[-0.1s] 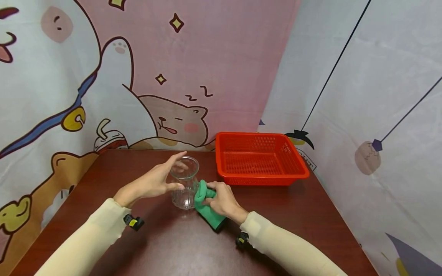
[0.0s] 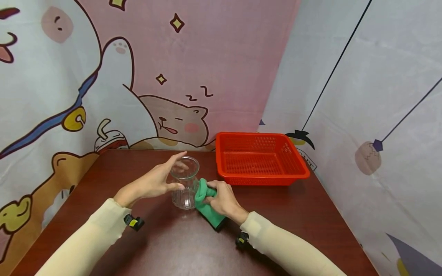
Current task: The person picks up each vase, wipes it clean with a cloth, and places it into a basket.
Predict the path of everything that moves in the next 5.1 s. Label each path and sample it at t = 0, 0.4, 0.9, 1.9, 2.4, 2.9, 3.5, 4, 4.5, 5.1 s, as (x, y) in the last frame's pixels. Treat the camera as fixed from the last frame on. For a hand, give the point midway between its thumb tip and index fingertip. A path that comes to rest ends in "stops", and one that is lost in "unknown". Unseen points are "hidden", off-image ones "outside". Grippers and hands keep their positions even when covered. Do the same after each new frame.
green cloth: (207, 204) (205, 197) (203, 189) (201, 185) (201, 186) (203, 192) (207, 199) (208, 205) stops
right hand: (206, 193) (208, 185) (206, 178) (201, 178) (199, 180) (201, 186) (205, 194) (211, 202) (210, 202) (207, 201)

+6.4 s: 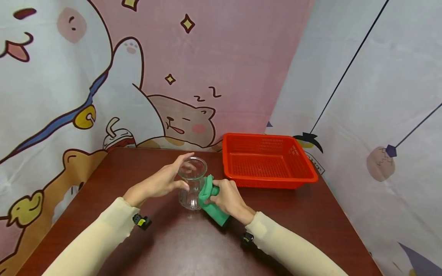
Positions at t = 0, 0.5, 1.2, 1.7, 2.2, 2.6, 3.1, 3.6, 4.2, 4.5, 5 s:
green cloth: (211, 202) (210, 196) (209, 185) (210, 185) (209, 185) (208, 186) (207, 188) (208, 194) (209, 203) (210, 207) (212, 209)
right hand: (210, 197) (208, 188) (210, 174) (210, 174) (209, 175) (208, 177) (208, 181) (207, 189) (209, 200) (211, 203) (212, 206)

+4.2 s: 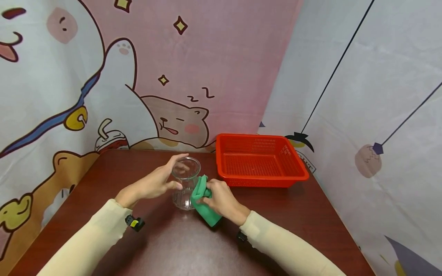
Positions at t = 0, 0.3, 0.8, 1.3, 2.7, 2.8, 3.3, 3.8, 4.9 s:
green cloth: (204, 202) (205, 206) (207, 208) (207, 208) (204, 197) (204, 195) (205, 189) (207, 181) (207, 182)
right hand: (204, 199) (205, 203) (207, 205) (207, 205) (202, 190) (202, 188) (202, 181) (205, 171) (204, 175)

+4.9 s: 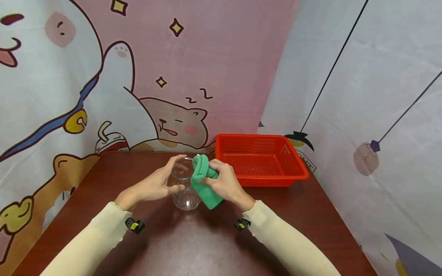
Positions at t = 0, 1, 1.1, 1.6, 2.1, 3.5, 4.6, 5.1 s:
green cloth: (205, 182) (203, 190) (203, 192) (205, 199) (206, 205) (207, 206) (205, 191) (207, 184)
right hand: (202, 175) (200, 186) (200, 188) (202, 197) (206, 204) (206, 202) (202, 184) (205, 176)

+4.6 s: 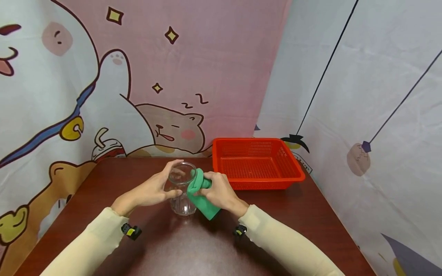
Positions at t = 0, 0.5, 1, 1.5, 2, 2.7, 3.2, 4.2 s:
green cloth: (202, 195) (204, 188) (208, 184) (212, 184) (215, 184) (215, 186) (213, 187) (197, 194)
right hand: (199, 188) (202, 180) (206, 176) (210, 176) (214, 175) (214, 177) (212, 178) (197, 182)

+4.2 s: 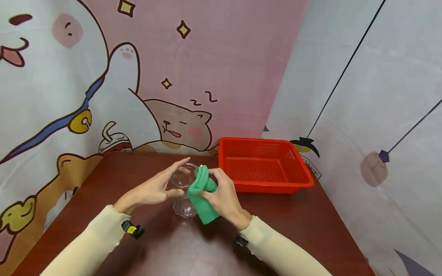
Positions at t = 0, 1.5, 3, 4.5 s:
green cloth: (202, 195) (206, 218) (204, 213) (201, 201)
right hand: (203, 183) (205, 212) (203, 204) (201, 192)

